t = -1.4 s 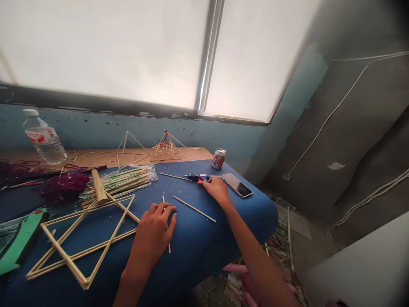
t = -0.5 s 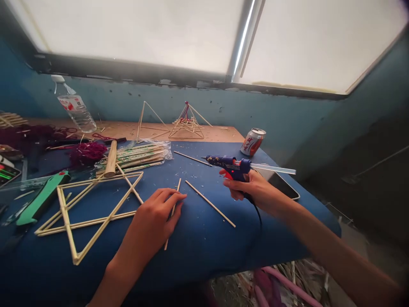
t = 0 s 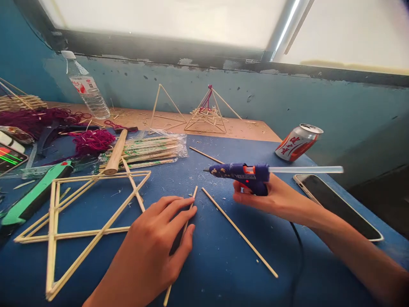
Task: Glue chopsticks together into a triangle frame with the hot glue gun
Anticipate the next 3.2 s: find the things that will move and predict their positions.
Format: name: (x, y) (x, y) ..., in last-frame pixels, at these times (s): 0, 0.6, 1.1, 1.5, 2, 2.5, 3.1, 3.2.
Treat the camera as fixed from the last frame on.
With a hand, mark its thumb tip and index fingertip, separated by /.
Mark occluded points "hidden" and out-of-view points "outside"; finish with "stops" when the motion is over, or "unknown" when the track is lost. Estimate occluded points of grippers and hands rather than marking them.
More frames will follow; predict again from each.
blue hot glue gun: (248, 175) (250, 187) (251, 188) (250, 187) (249, 187) (250, 187) stops
wooden chopstick: (183, 237) (195, 215) (183, 217) (176, 225) (190, 221) (193, 227) (198, 227) (198, 226)
left hand: (189, 225)/(201, 209) (184, 228)/(209, 210) (187, 231)/(195, 203) (180, 241)/(190, 211) (199, 239)/(202, 197) (195, 237)/(207, 206) (202, 240)/(208, 210) (201, 239)/(206, 209)
right hand: (231, 195)/(237, 195) (231, 200)/(245, 211) (229, 198)/(249, 210) (233, 209)/(246, 212) (231, 199)/(240, 208) (233, 202)/(239, 208) (233, 202)/(244, 210) (232, 202)/(245, 210)

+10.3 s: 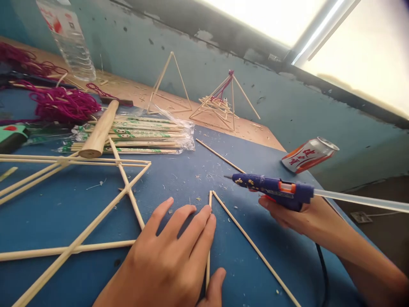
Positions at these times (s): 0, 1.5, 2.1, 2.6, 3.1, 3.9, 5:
blue hot glue gun: (281, 190) (272, 189) stops
wooden chopstick: (209, 243) (208, 237) (209, 237) (208, 241) (202, 249) (199, 256) (197, 258)
wooden chopstick: (257, 251) (248, 242) (247, 242) (248, 242) (250, 243) (249, 248) (254, 252)
left hand: (219, 259)/(221, 221) (207, 256)/(222, 222) (206, 254)/(221, 220) (210, 258)/(222, 223) (206, 249)/(226, 222) (207, 252)/(226, 225) unknown
right hand: (259, 199)/(258, 200) (259, 239)/(242, 223) (258, 239)/(237, 229) (254, 244)/(237, 226) (253, 242)/(238, 227) (254, 244)/(237, 230) (340, 201)/(314, 200)

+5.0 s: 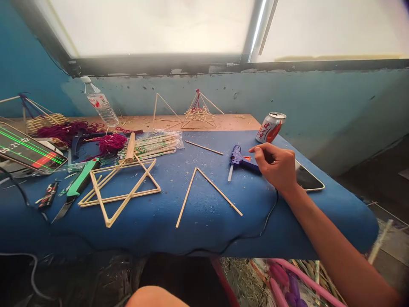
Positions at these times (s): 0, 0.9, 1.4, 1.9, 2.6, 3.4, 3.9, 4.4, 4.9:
wooden chopstick: (187, 197) (187, 197) (187, 197) (187, 197) (182, 190) (183, 189) (183, 181) (184, 186) (184, 190)
wooden chopstick: (219, 191) (219, 191) (219, 191) (219, 191) (220, 187) (220, 186) (217, 174) (215, 172) (212, 177)
right hand: (256, 150)/(251, 154) (256, 151)/(251, 155) (243, 196)/(235, 191) (245, 216)/(231, 199) (240, 206)/(229, 195) (205, 168)/(208, 170) (200, 154)/(203, 159) (196, 153)/(201, 158) (196, 156)/(194, 159)

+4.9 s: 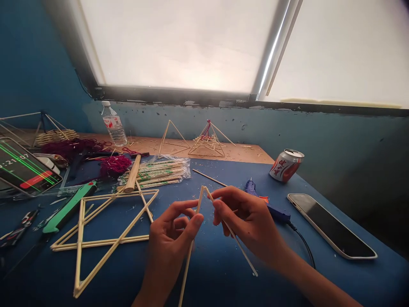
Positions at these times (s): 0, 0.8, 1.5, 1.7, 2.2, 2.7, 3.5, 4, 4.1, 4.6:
wooden chopstick: (191, 243) (194, 240) (197, 235) (197, 233) (190, 228) (188, 225) (188, 228) (188, 230) (189, 229) (189, 234)
wooden chopstick: (231, 231) (236, 236) (242, 233) (242, 230) (237, 235) (231, 229) (228, 232) stops
left hand: (202, 214)/(198, 207) (205, 216)/(201, 208) (210, 208)/(204, 200) (212, 208)/(206, 200) (201, 207)/(201, 202) (199, 210)/(198, 206) (201, 216)/(206, 207) (202, 215)/(209, 207) (202, 214)/(209, 205) (175, 234)/(172, 241)
right hand: (214, 202)/(208, 203) (217, 208)/(213, 207) (216, 200)/(208, 196) (218, 197)/(210, 198) (221, 197)/(218, 193) (220, 205)/(218, 212) (217, 215)/(213, 218) (216, 216)/(212, 217) (217, 211)/(213, 214) (249, 184)/(242, 202)

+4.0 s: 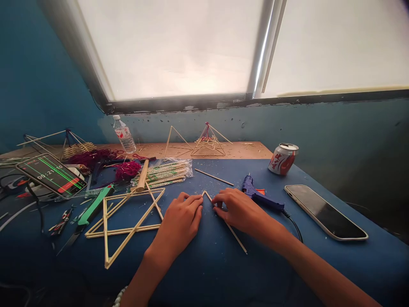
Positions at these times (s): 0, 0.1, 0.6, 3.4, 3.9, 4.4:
wooden chopstick: (191, 220) (191, 219) (189, 220) hidden hidden (183, 216)
left hand: (201, 207)/(208, 200) (201, 205)/(208, 198) (178, 221)/(176, 226) unknown
right hand: (215, 208)/(212, 209) (214, 203)/(212, 206) (234, 176)/(231, 192) (210, 167)/(199, 166) (213, 164)/(203, 165) (210, 166)/(204, 167)

